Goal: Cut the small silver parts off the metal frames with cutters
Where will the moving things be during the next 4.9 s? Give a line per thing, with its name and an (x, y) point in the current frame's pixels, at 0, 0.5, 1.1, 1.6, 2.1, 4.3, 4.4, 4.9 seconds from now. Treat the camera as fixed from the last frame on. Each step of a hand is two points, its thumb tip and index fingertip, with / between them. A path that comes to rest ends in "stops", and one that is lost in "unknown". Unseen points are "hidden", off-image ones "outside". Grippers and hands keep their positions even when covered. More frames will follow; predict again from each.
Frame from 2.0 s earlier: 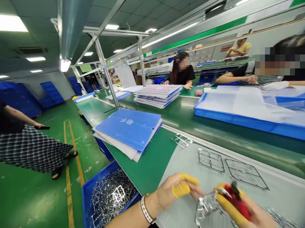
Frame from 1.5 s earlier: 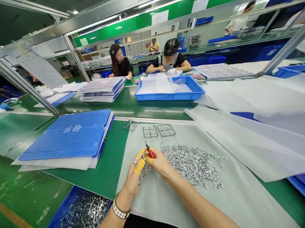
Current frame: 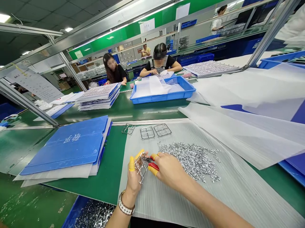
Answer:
red-handled cutters: (152, 163) (152, 162) (150, 165) (149, 169) (150, 171) (158, 157) (159, 152) (150, 168)
silver metal frame: (142, 167) (142, 166) (142, 162) (142, 165) (138, 161) (139, 162) (145, 164) (142, 152)
left hand: (133, 155)/(144, 151) (135, 156)/(144, 151) (130, 153)/(143, 149) (132, 155)/(144, 150) (124, 151)/(139, 146) (134, 160)/(136, 146) (146, 169)/(142, 151) (128, 151)/(133, 143)
right hand: (151, 164)/(155, 163) (151, 164)/(154, 161) (149, 168)/(150, 162) (150, 169)/(152, 166) (152, 172)/(154, 169) (152, 159)/(155, 161) (151, 153)/(153, 157) (152, 169)/(146, 165)

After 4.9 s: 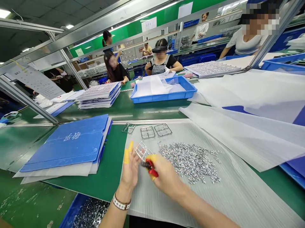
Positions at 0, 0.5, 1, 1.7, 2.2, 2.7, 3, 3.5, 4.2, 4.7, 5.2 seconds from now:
red-handled cutters: (150, 168) (150, 166) (149, 168) (152, 162) (152, 160) (152, 160) (152, 160) (155, 164) (154, 163) (150, 168) (150, 168)
silver metal frame: (142, 152) (142, 163) (142, 163) (142, 164) (143, 165) (143, 165) (143, 165) (140, 162) (140, 162) stops
left hand: (128, 151)/(133, 143) (127, 150)/(145, 148) (130, 151)/(145, 149) (129, 152)/(145, 149) (130, 152)/(146, 149) (131, 153)/(146, 149) (132, 153)/(146, 149) (126, 149)/(142, 147) (127, 150)/(143, 147) (127, 149)/(142, 146) (126, 149)/(141, 145)
right hand: (152, 169)/(146, 165) (150, 167)/(150, 162) (149, 168)/(150, 160) (152, 163)/(155, 160) (152, 162)/(156, 158) (152, 162)/(156, 158) (153, 161)/(156, 159) (156, 165)/(159, 161) (157, 164)/(159, 163) (151, 170)/(154, 166) (150, 170)/(154, 165)

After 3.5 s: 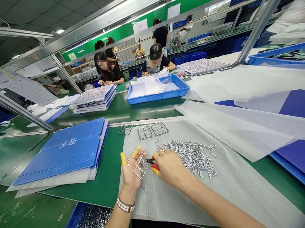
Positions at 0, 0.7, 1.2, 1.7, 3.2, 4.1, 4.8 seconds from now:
red-handled cutters: (153, 163) (153, 163) (148, 169) (149, 168) (147, 166) (149, 166) (144, 171)
silver metal frame: (139, 163) (139, 162) (139, 161) (139, 161) (93, 220) hidden hidden
left hand: (124, 151)/(139, 148) (124, 152)/(140, 148) (124, 151)/(139, 146) (123, 151)/(138, 146) (71, 205)/(67, 198) (140, 166)/(144, 166) (130, 161)/(131, 161)
right hand: (154, 165)/(157, 161) (155, 164)/(157, 163) (149, 170)/(153, 166) (149, 170)/(152, 165) (149, 169)/(149, 166) (156, 169)/(150, 165) (152, 170)/(147, 169)

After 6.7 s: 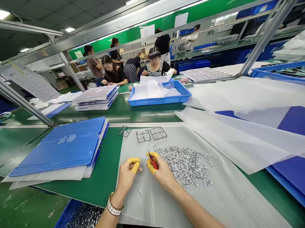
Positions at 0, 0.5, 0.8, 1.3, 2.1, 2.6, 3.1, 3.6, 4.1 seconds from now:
red-handled cutters: (153, 162) (153, 164) (153, 163) (159, 162) (139, 167) (147, 165) (142, 172) (147, 162) (150, 160)
small silver part: (141, 164) (139, 164) (144, 163) (151, 165) (132, 166) (137, 165) (136, 167) (136, 163) (144, 164)
left hand: (140, 163)/(140, 160) (140, 163)/(138, 158) (144, 163)/(142, 161) (146, 163)/(147, 161) (131, 169)/(133, 172) (136, 169)/(135, 168) (132, 171)/(136, 169) (133, 163)/(134, 163) (144, 163)/(143, 163)
right hand: (148, 162)/(147, 155) (148, 164)/(147, 153) (148, 164)/(147, 153) (158, 165)/(155, 153) (141, 169)/(138, 165) (151, 167)/(145, 165) (149, 174)/(144, 172) (144, 167)/(142, 157) (146, 165)/(145, 151)

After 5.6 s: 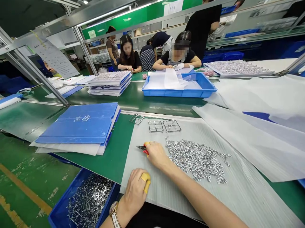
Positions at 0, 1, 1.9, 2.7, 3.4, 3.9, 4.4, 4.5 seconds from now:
red-handled cutters: (144, 149) (143, 148) (160, 153) (165, 149) (170, 150) (188, 152) (186, 154) (185, 155)
small silver part: hidden hidden (151, 156) (154, 151) (160, 151) (172, 152) (175, 149) (173, 150)
left hand: (145, 180)/(150, 180) (138, 174)/(147, 172) (151, 157)/(149, 154) (154, 152)/(152, 151) (159, 151)/(158, 151) (171, 153)/(174, 153) (177, 148)/(174, 149) (174, 148)/(170, 149)
right hand: (149, 149)/(145, 147) (150, 150)/(146, 147) (151, 157)/(151, 150) (157, 150)/(158, 144) (162, 151)/(162, 145) (180, 150)/(181, 143) (180, 152)/(180, 146) (181, 155)/(180, 150)

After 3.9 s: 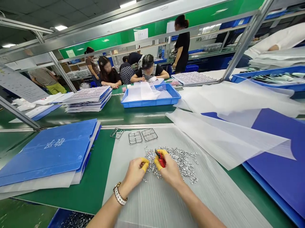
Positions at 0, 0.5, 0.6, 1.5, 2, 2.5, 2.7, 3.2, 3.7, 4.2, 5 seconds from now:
red-handled cutters: (161, 159) (160, 161) (159, 163) (153, 170) (155, 168) (182, 157) (182, 162) (184, 160) (147, 172) (127, 180) (137, 203)
silver metal frame: (149, 134) (149, 134) (149, 134) (149, 134) (149, 134) (149, 134) (149, 134) (149, 131) (132, 170) (119, 165) (117, 171)
small silver part: (149, 162) (150, 160) (147, 160) (142, 168) (142, 167) hidden hidden hidden hidden hidden hidden
left hand: (148, 164)/(150, 163) (150, 158)/(149, 159) (147, 159)/(145, 160) (142, 167)/(141, 167) (141, 165)/(141, 165) (146, 144)/(149, 143) (146, 134)/(148, 135) (149, 134)/(150, 133) (129, 171)/(133, 167) (121, 164)/(113, 153) (107, 158)/(118, 153)
right hand: (154, 159)/(155, 152) (154, 161)/(154, 155) (156, 164)/(154, 158) (156, 171)/(151, 166) (158, 169)/(153, 164) (176, 156)/(171, 147) (176, 159)/(171, 150) (176, 157)/(173, 153) (140, 173)/(141, 173) (129, 180)/(125, 176) (131, 207)/(128, 183)

